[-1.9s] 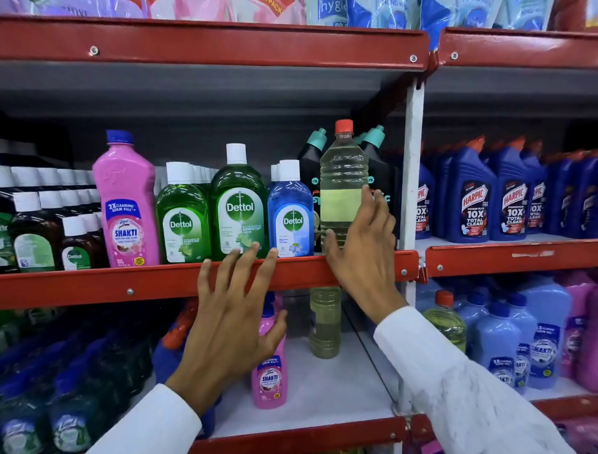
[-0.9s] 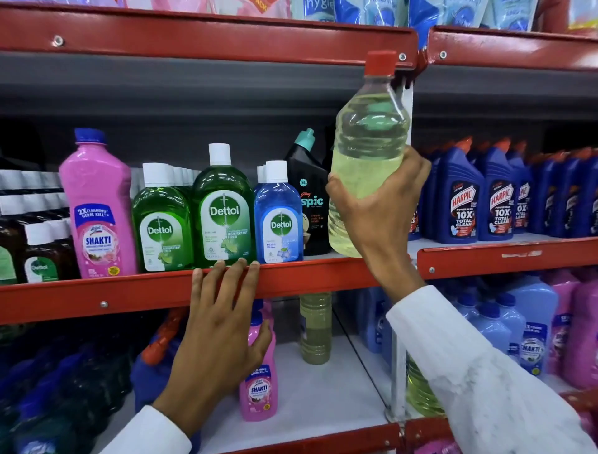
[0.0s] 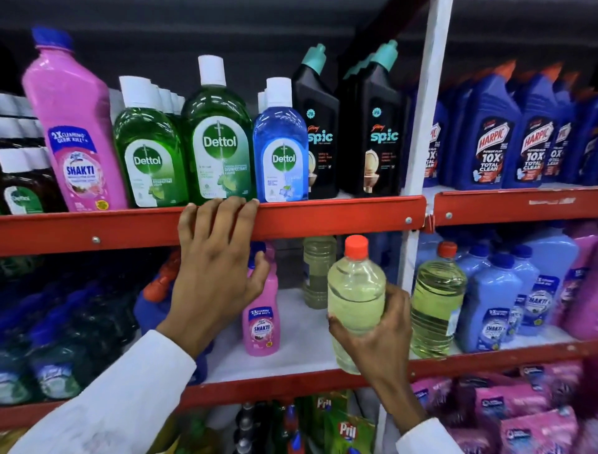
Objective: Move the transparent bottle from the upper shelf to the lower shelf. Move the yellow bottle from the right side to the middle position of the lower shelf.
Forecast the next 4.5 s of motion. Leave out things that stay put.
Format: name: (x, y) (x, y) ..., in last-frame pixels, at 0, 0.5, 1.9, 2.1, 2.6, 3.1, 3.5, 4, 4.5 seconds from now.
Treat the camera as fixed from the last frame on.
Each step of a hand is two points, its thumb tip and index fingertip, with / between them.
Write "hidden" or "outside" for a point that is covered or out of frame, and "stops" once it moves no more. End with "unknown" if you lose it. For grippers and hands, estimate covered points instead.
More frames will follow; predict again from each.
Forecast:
transparent bottle of pale liquid with red cap: (356, 304) (327, 287) (323, 277) stops
yellow bottle with red cap: (436, 302) (436, 302) (436, 302) (441, 296) (449, 303) (449, 293) (360, 294) (336, 300) (335, 300)
left hand: (259, 250)/(247, 202) (251, 249)/(247, 202) (320, 262)/(305, 205) (317, 260)/(304, 204) (316, 263)/(304, 204) (299, 258)/(283, 202) (254, 257)/(243, 204) (251, 256)/(245, 203) (248, 261)/(245, 204)
right hand: (331, 318)/(372, 286) (306, 295)/(338, 272) (428, 314)/(473, 299) (415, 318)/(456, 305) (415, 317)/(459, 306) (405, 316)/(465, 299) (331, 320)/(380, 301) (310, 319)/(352, 309) (306, 324)/(359, 300)

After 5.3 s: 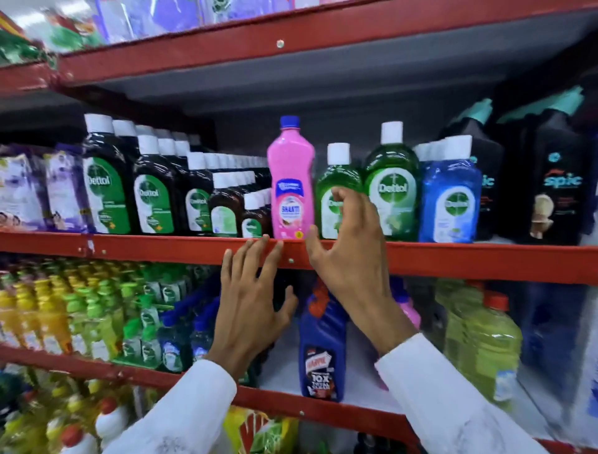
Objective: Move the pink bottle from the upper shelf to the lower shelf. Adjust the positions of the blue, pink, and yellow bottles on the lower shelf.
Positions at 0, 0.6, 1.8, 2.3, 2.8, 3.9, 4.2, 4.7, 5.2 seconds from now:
pink Shakti bottle with blue cap: (291, 181) (291, 181) (417, 312) (405, 357) stops
left hand: (290, 288)/(277, 245) (277, 286)/(270, 242) (301, 285)/(301, 239) (296, 284)/(301, 238) (300, 290)/(301, 239) (313, 386)/(309, 364) (314, 384)/(308, 362) (368, 409)/(365, 401) (391, 396)/(386, 378)
right hand: (310, 226)/(335, 191) (266, 162)/(309, 119) (385, 301)/(440, 270) (383, 339)/(421, 316) (377, 345)/(421, 317) (338, 395)/(342, 371) (341, 395)/(344, 371) (432, 417)/(430, 395) (415, 404)/(414, 379)

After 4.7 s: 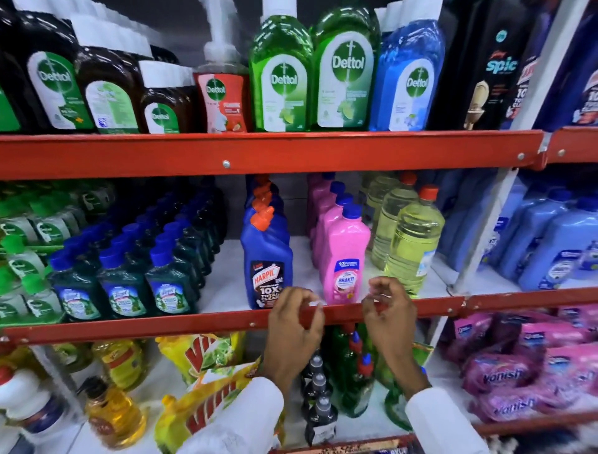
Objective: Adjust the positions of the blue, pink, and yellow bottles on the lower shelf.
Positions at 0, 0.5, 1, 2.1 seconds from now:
left hand: (317, 306)/(314, 300) (333, 291)/(328, 277) (353, 295)/(347, 292) (425, 278)/(395, 262)
right hand: (369, 300)/(369, 282) (354, 293)/(352, 274) (421, 296)/(416, 290) (425, 290)/(417, 265)

